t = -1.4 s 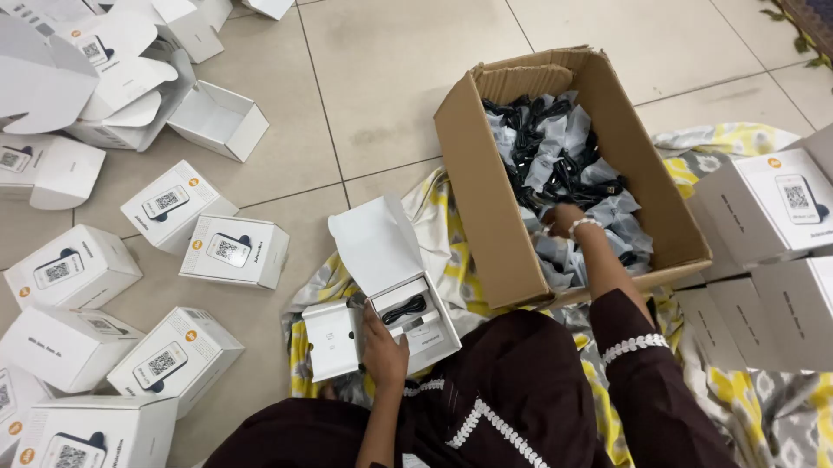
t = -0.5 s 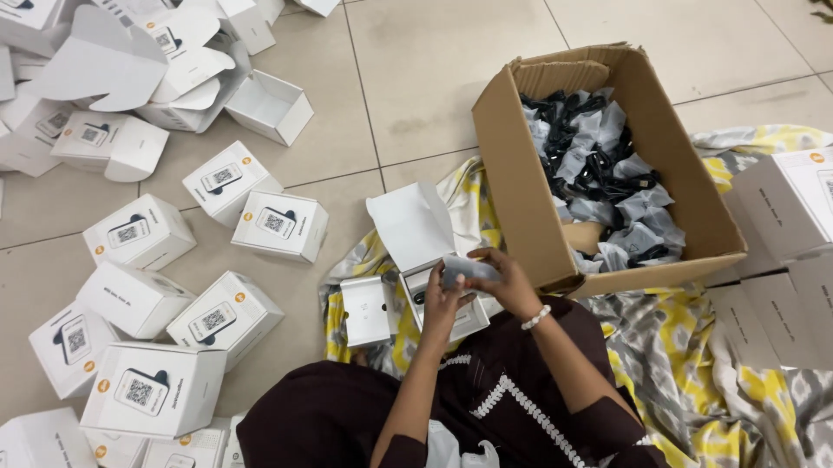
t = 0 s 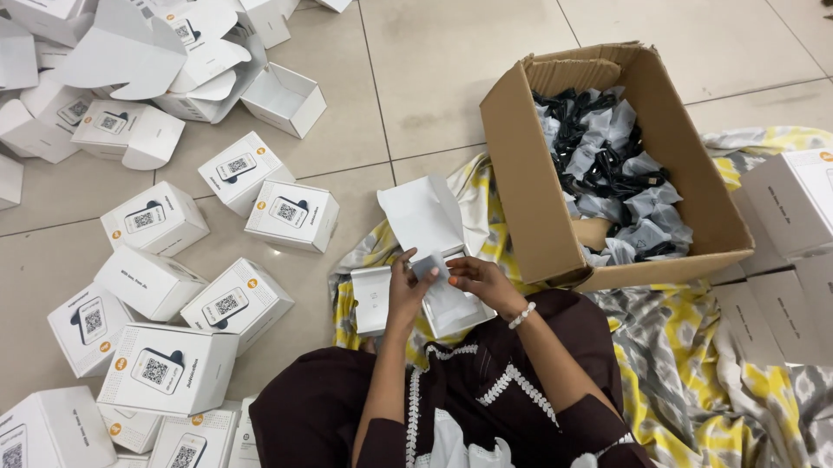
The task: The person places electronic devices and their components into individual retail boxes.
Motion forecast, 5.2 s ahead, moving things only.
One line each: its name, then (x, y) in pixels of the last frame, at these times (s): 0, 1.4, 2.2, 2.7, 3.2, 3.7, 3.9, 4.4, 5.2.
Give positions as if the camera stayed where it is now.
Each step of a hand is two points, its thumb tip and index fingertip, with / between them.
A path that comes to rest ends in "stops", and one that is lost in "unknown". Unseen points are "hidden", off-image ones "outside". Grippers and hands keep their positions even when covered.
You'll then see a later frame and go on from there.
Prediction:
plastic-wrapped power adapter: (428, 268) (449, 286) (446, 289) (451, 287) (444, 282) stops
left hand: (437, 268)/(416, 251) (442, 281)/(442, 278) (451, 303)/(435, 279) (433, 297)/(404, 268) (427, 291)/(413, 257) (426, 287)/(419, 259) (425, 286)/(420, 262) (428, 291)/(420, 263) (432, 294)/(420, 268)
right hand: (451, 285)/(450, 270) (450, 285)/(448, 274) (453, 299)/(455, 285) (456, 293)/(463, 288) (449, 283)/(459, 279) (454, 282)/(459, 273) (448, 285)/(451, 271) (442, 294)/(455, 283) (456, 285)/(451, 276)

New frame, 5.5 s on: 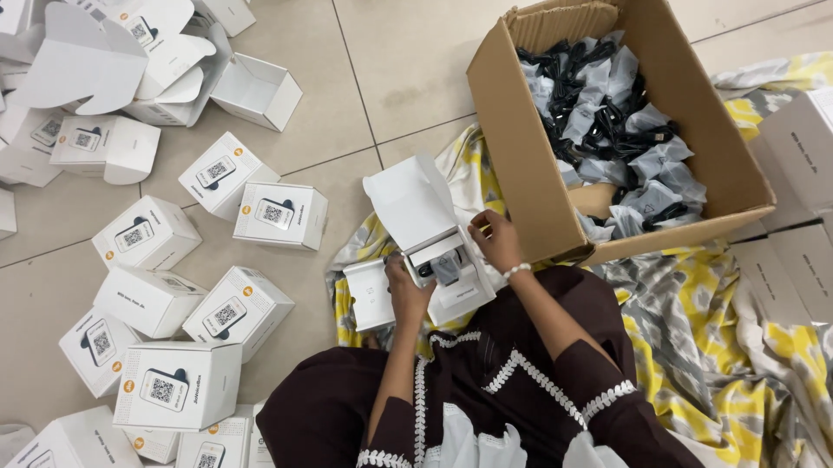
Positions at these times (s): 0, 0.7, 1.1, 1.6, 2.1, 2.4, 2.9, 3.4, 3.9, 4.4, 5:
white cardboard insert: (370, 294) (370, 295) (400, 289) (442, 301) (443, 325) (462, 302) (442, 268) stops
left hand: (436, 280)/(401, 257) (353, 279)/(347, 271) (375, 316)/(361, 308) (405, 285)/(399, 267) (455, 297)/(456, 266) (422, 301)/(408, 272) (412, 269)/(403, 248) (423, 308)/(400, 258) (420, 304)/(396, 251) (432, 306)/(397, 258) (441, 299)/(405, 251)
right hand: (470, 229)/(476, 225) (448, 285)/(453, 275) (422, 303)/(447, 266) (494, 274)/(502, 253) (469, 314)/(445, 269) (486, 293)/(475, 266) (471, 242)/(467, 233) (483, 285)/(460, 234) (477, 284)/(458, 229) (482, 279)/(450, 235) (474, 285)/(452, 236)

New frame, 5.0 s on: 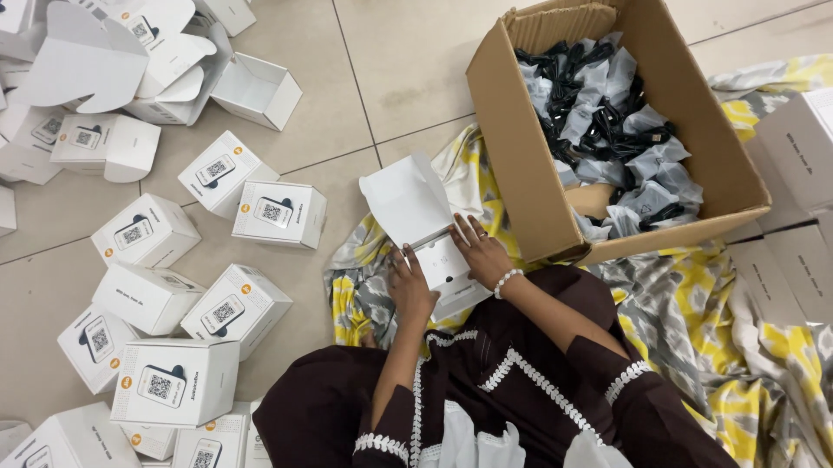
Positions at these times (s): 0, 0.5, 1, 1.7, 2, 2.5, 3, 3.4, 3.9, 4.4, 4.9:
white retail box with QR code picture: (439, 264) (429, 256) (427, 250) (437, 271) (441, 271) (443, 271) (445, 263) (439, 266) (442, 274) (444, 284) (435, 288)
left hand: (440, 291)/(404, 242) (430, 276)/(395, 241) (364, 217)/(372, 219) (422, 274)/(415, 266) (422, 279)/(414, 269) (429, 279)/(413, 262) (421, 271)/(414, 256) (419, 272)/(411, 260) (432, 277)/(399, 251) (435, 302)/(400, 263) (423, 307)/(396, 262)
right hand: (472, 277)/(450, 228) (461, 266)/(453, 214) (449, 171)/(443, 184) (468, 270)/(458, 260) (468, 266)/(461, 256) (464, 262)/(464, 250) (469, 243)/(466, 238) (461, 249)/(458, 229) (465, 262)/(463, 249) (479, 291)/(468, 245) (456, 294)/(449, 240)

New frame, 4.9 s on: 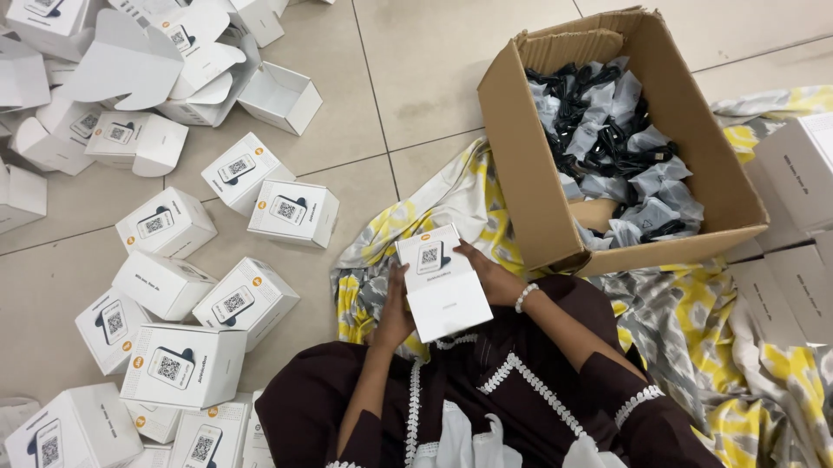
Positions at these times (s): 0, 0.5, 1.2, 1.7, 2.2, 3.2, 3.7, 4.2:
white retail box with QR code picture: (442, 281) (427, 259) (414, 241) (419, 245) (418, 248) (422, 251) (422, 258) (422, 229)
left hand: (428, 308)/(404, 262) (411, 262)/(388, 234) (396, 238)/(380, 229) (384, 255)/(382, 240) (390, 256)/(370, 238) (412, 273)/(377, 239) (388, 248)/(378, 246) (401, 277)/(382, 241)
right hand: (462, 296)/(457, 243) (448, 263)/(453, 214) (445, 231)/(453, 222) (452, 227)/(444, 194) (454, 233)/(446, 203) (446, 247)/(443, 222) (446, 259)/(443, 243) (474, 238)/(466, 201)

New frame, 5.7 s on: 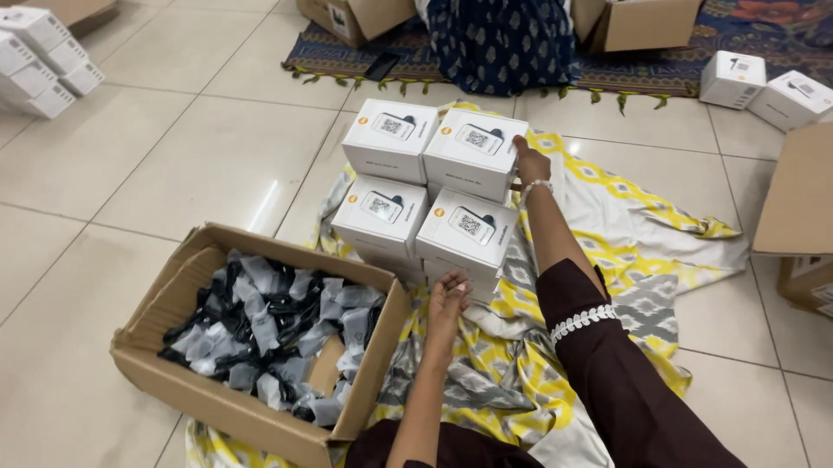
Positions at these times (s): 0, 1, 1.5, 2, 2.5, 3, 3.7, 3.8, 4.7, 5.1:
white retail box with QR code picture: (474, 152) (470, 176) hidden hidden hidden hidden hidden hidden hidden hidden
left hand: (461, 287)/(458, 274) (404, 353)/(396, 335) outside outside outside outside outside outside outside outside
right hand: (519, 134)/(518, 156) (394, 367)/(385, 361) outside outside outside outside outside outside outside outside

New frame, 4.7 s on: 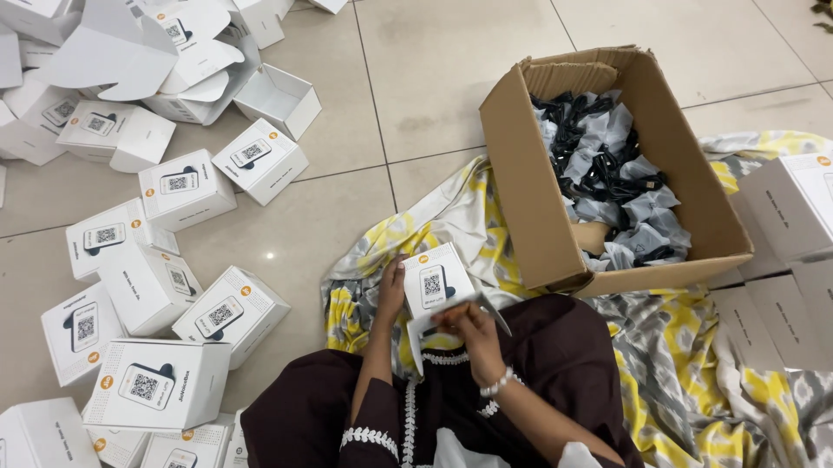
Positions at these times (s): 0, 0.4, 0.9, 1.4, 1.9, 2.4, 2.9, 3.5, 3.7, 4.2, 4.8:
white retail box with QR code picture: (442, 292) (441, 278) (454, 274) (438, 266) (446, 273) (447, 276) (439, 270) (439, 273) stops
white cardboard insert: hidden hidden (445, 280) (445, 280) (443, 286) (378, 284) (387, 310) stops
left hand: (403, 265)/(407, 255) (433, 326)/(422, 266) (420, 263)/(419, 252) (330, 231)/(322, 235) (442, 305)/(435, 255) (401, 285)/(344, 265) (434, 309)/(391, 283) (430, 327)/(403, 291) (428, 325)/(406, 294) (427, 331)/(405, 303) (429, 329)/(411, 302)
right hand: (455, 314)/(449, 317) (465, 294)/(462, 284) (465, 323)/(458, 313) (461, 328)/(459, 320) (457, 337)/(456, 327) (460, 330)/(460, 325) (449, 309)/(444, 289) (436, 295)/(441, 294) (458, 277)/(459, 271) (572, 207)/(562, 200) (579, 193)/(591, 177)

